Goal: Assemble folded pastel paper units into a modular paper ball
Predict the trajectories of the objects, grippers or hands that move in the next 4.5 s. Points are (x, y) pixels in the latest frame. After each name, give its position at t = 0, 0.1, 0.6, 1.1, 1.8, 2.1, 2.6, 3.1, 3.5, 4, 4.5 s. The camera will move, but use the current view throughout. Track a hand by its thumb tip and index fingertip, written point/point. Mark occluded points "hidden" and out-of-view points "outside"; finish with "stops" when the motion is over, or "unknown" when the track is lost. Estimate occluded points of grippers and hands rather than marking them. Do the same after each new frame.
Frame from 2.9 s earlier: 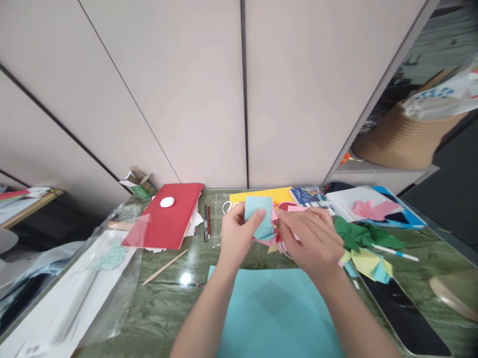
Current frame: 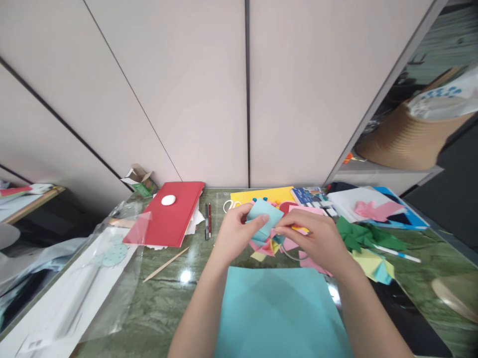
pastel modular origami assembly: (266, 225) (265, 226) (269, 230) (269, 232) (270, 235) (271, 236) (270, 237) (273, 237) stops
left hand: (268, 215)/(265, 223) (268, 216)/(266, 224) (270, 213)/(268, 221) (270, 213)/(268, 218) (270, 213)/(268, 219) (269, 211)/(266, 221) (269, 212)/(267, 221) (271, 225)/(272, 222) (272, 224)/(275, 220) (275, 221)/(273, 216) (275, 220)/(273, 214)
right hand: (278, 228)/(278, 235) (277, 227)/(279, 235) (274, 216)/(278, 226) (275, 214)/(282, 226) (275, 213)/(281, 225) (275, 213)/(281, 225) (277, 215)/(282, 227) (282, 219)/(286, 231) (284, 218)/(286, 231) (285, 216)/(289, 228) (285, 214)/(288, 226)

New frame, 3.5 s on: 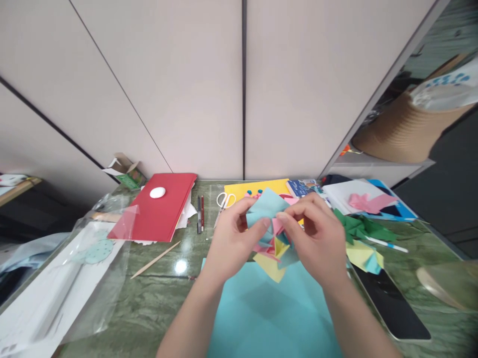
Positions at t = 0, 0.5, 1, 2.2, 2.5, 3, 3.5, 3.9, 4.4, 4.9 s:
pastel modular origami assembly: (272, 231) (273, 232) (273, 232) (271, 231) (272, 231) (270, 227) (270, 221) stops
left hand: (270, 220)/(273, 215) (273, 216)/(271, 211) (273, 215)/(270, 208) (270, 220)/(271, 215) (272, 220)/(272, 214) (281, 220)/(271, 216) (274, 215)/(264, 207) (275, 212)/(269, 201) (274, 214)/(266, 207) (280, 217)/(268, 212)
right hand: (282, 212)/(285, 227) (284, 210)/(287, 223) (283, 209)/(286, 222) (282, 211)/(286, 225) (282, 211)/(285, 223) (282, 214)/(283, 224) (280, 213)/(277, 198) (281, 213)/(281, 205) (283, 211)/(282, 205) (281, 216)/(284, 222)

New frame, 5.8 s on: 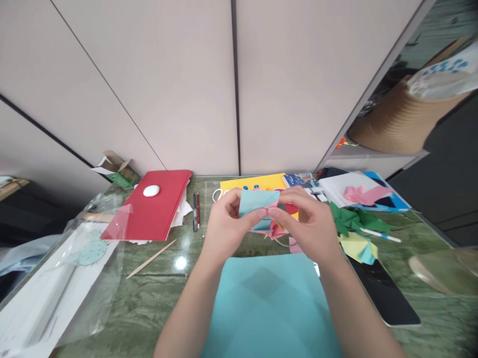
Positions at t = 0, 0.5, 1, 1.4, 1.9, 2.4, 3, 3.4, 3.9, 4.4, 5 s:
pastel modular origami assembly: (261, 209) (264, 214) (263, 220) (258, 220) (257, 218) (260, 218) (264, 212) (273, 201) (270, 219) (270, 219) (276, 210)
left hand: (268, 210)/(259, 201) (264, 208)/(266, 207) (268, 210)/(271, 208) (261, 207)/(261, 195) (259, 203)/(259, 194) (261, 205)/(261, 196) (258, 201)/(257, 186) (253, 203)/(258, 190) (269, 224)/(266, 201) (254, 219)/(255, 210) (272, 239)/(268, 200)
right hand: (269, 209)/(272, 211) (269, 213)/(271, 215) (270, 213)/(275, 222) (267, 210)/(271, 220) (263, 212)/(270, 219) (266, 213)/(273, 223) (271, 205)/(276, 213) (282, 199)/(289, 210) (314, 213)/(315, 168) (276, 225)/(274, 216) (289, 207)/(294, 198)

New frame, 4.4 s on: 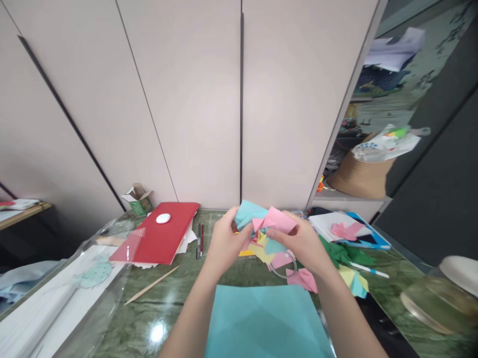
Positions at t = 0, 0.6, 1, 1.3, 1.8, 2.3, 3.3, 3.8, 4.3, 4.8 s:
pastel modular origami assembly: (264, 226) (267, 219) (265, 226) (262, 224) (262, 213) (262, 213) (267, 220) (262, 225) (262, 235) (263, 232)
left hand: (253, 224)/(254, 219) (264, 233)/(261, 212) (258, 227)/(258, 218) (254, 224)/(254, 215) (258, 223)/(250, 205) (257, 222)/(256, 207) (256, 221)/(252, 200) (260, 233)/(241, 194) (257, 243)/(247, 201) (258, 238)/(249, 203)
right hand: (267, 229)/(266, 226) (274, 216)/(279, 214) (270, 230)/(271, 214) (268, 227)/(279, 200) (274, 223)/(271, 216) (271, 224)/(267, 218) (280, 219)/(289, 217) (283, 222)/(281, 221) (274, 239)/(273, 225) (273, 234)/(269, 221)

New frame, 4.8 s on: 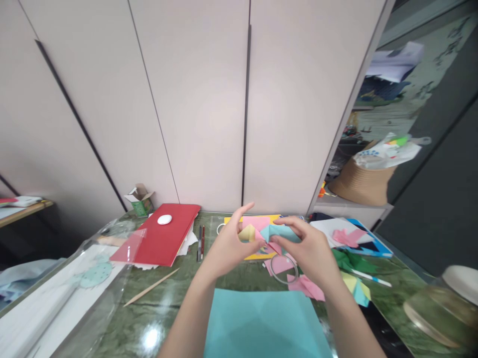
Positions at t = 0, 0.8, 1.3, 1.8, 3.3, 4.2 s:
left hand: (262, 241)/(253, 206) (257, 232)/(258, 219) (260, 238)/(263, 223) (245, 217)/(248, 203) (263, 232)/(255, 211) (261, 238)/(261, 230)
right hand: (276, 237)/(273, 225) (289, 225)/(284, 222) (280, 232)/(277, 230) (279, 230)/(277, 225) (277, 231)/(273, 216) (274, 229)/(280, 214)

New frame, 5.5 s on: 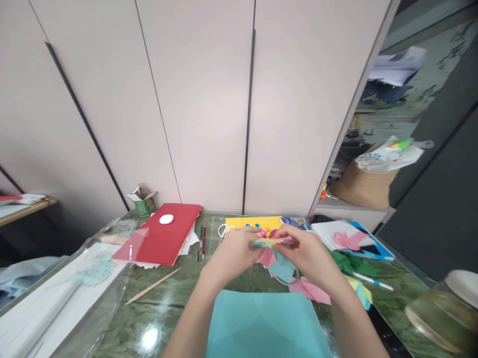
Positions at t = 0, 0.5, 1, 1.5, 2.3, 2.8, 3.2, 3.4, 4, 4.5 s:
pastel modular origami assembly: (273, 250) (269, 234) (264, 221) (264, 221) (260, 218) (261, 217) (264, 219) (264, 218) (267, 220) (273, 224)
left hand: (261, 247)/(276, 245) (266, 233)/(263, 241) (262, 224)/(258, 232) (263, 223)/(260, 221) (261, 218)/(258, 213) (255, 220)/(253, 232) (258, 223)/(260, 228) (261, 222)/(261, 229) (262, 226)/(260, 235) (265, 229)/(267, 230)
right hand: (276, 243)/(272, 243) (276, 230)/(276, 216) (275, 231)/(272, 226) (277, 229)/(274, 220) (276, 230)/(275, 231) (276, 227)/(269, 216) (277, 226)/(271, 226) (278, 228)/(275, 227) (286, 226)/(279, 230) (278, 227)/(288, 240)

